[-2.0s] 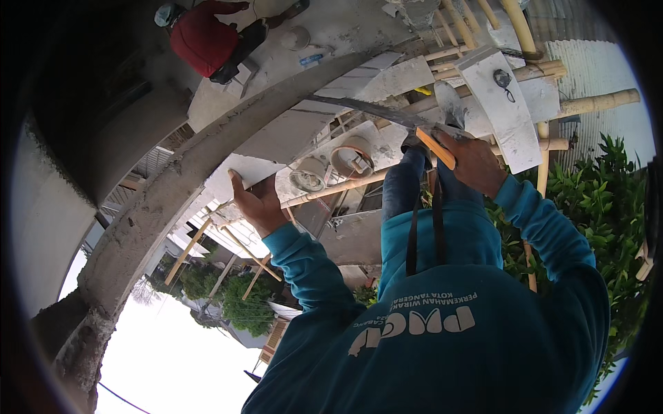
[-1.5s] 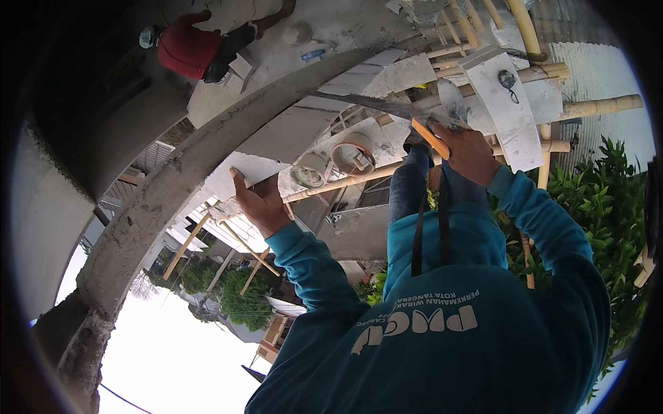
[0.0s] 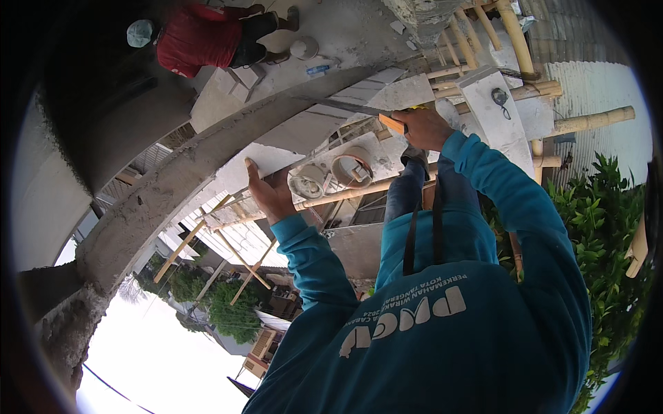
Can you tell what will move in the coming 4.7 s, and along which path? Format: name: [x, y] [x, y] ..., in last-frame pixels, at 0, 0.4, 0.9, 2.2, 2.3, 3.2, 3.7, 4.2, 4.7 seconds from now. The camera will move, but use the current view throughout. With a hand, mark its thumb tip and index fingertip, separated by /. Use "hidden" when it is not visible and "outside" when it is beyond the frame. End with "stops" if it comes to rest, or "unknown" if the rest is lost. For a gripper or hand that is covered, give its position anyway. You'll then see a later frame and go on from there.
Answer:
hand saw with orange handle: [369, 112] [368, 109] [373, 109] [439, 114] [436, 118] [492, 162] [497, 168] [494, 128] [457, 85]
left hand: [245, 158]/[255, 147] [245, 159]/[255, 150] [245, 163]/[256, 154] [251, 154]/[262, 146] [251, 154]/[263, 146] [252, 153]/[265, 142] [258, 147]/[272, 141] [298, 172]/[311, 162] [335, 209]/[344, 202]
right hand: [409, 130]/[397, 116] [408, 132]/[397, 117] [412, 131]/[400, 114] [479, 148]/[473, 129] [470, 146]/[464, 126] [494, 198]/[501, 190] [494, 200]/[501, 196] [524, 155]/[525, 142] [506, 104]/[500, 85]

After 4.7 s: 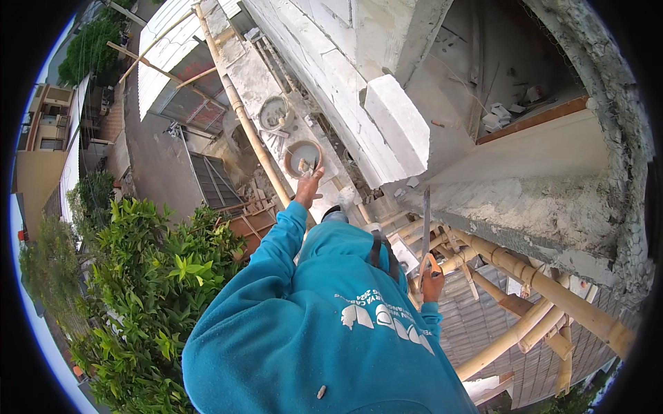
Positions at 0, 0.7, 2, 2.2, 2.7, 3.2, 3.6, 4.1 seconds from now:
hand saw with orange handle: [427, 240] [452, 192] [449, 84] [448, 78] [455, 79] [444, 77] [464, 169] [457, 158]
left hand: [323, 169]/[312, 171] [378, 90]/[361, 102] [383, 95]/[368, 103] [382, 94]/[366, 99] [383, 92]/[366, 98] [380, 93]/[365, 102] [380, 89]/[366, 94] [387, 96]/[365, 86]
right hand: [428, 271]/[436, 265] [458, 237]/[453, 243] [435, 113]/[442, 116] [437, 111]/[443, 113] [430, 110]/[444, 115] [431, 113]/[438, 114] [451, 211]/[460, 209] [455, 193]/[456, 194]

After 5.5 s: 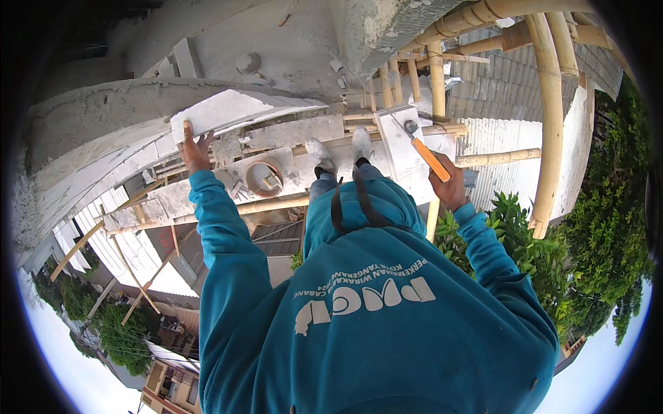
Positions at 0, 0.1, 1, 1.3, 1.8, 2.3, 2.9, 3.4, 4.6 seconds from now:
hand saw with orange handle: [414, 142] [420, 162] [419, 165] [410, 170] [411, 164] [431, 154] hidden hidden hidden
left hand: [187, 123]/[185, 124] [185, 125]/[187, 125] [172, 131]/[174, 134] [171, 133]/[175, 132] [173, 132]/[176, 133] [188, 123]/[185, 126] [271, 182]/[272, 183] [271, 217]/[289, 200] [332, 214]/[339, 214]
right hand: [431, 170]/[430, 154] [435, 191]/[436, 178] [401, 177]/[411, 172] [384, 182]/[393, 174] [388, 175]/[405, 167] [410, 148]/[423, 138] [409, 130]/[410, 115] [383, 93]/[376, 81] [283, 94]/[270, 75]

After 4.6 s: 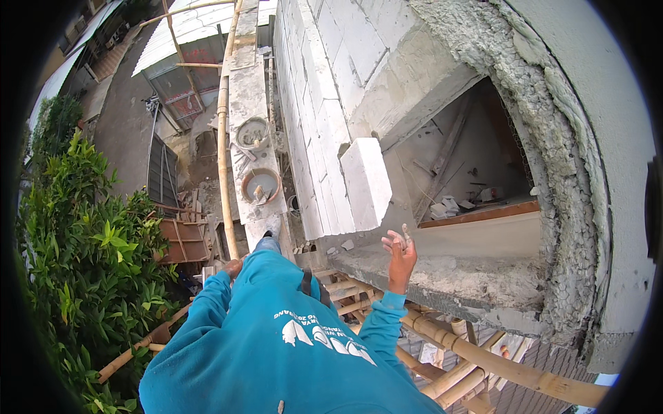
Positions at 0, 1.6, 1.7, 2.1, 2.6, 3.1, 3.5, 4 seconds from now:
left hand: [245, 261]/[242, 266] [256, 215]/[252, 223] [245, 214]/[240, 226] [244, 211]/[240, 219] [245, 211]/[243, 221] [237, 213]/[235, 220] [224, 226]/[228, 235] [226, 238]/[226, 243]

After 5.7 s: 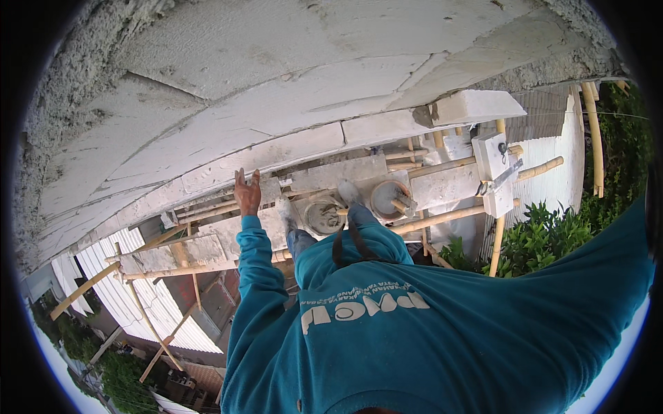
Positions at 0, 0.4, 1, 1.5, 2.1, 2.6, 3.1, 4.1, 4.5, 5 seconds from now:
left hand: [257, 173]/[241, 170] [261, 176]/[245, 156] [253, 185]/[248, 155] [251, 183]/[247, 154] [236, 187]/[236, 157] [231, 184]/[232, 155] [232, 184]/[233, 155] [239, 186]/[236, 158] [244, 185]/[239, 156] [296, 162]/[292, 146]
right hand: [487, 76]/[484, 70] [623, 116]/[620, 112] [359, 270]/[366, 270] [355, 245]/[362, 244] [303, 218]/[310, 221] [296, 209]/[301, 215] [343, 220]/[338, 226] [321, 204]/[324, 203] [369, 186]/[374, 186] [482, 114]/[494, 121]

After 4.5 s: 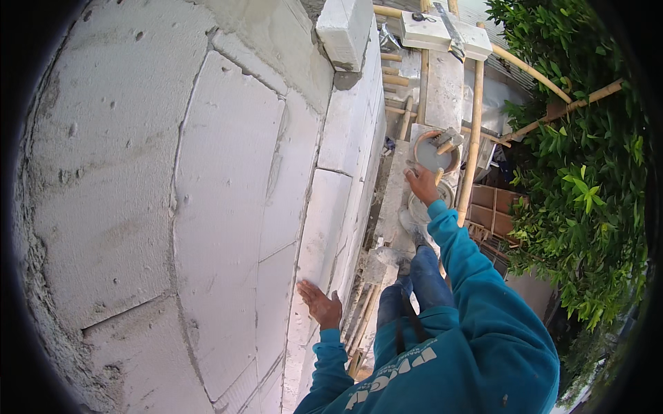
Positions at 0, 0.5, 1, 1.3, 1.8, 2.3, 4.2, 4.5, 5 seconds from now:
left hand: [335, 293]/[304, 281] [332, 235]/[316, 229] [338, 48]/[323, 27] [336, 55]/[326, 24] [335, 55]/[327, 24] [342, 48]/[327, 17] [351, 36]/[328, 25] [356, 36]/[335, 23] [354, 40]/[330, 25]
right hand: [405, 171]/[409, 166] [357, 17]/[371, 8] [330, 7]/outside [338, 12]/outside [337, 11]/outside [319, 16]/[324, 11] unknown

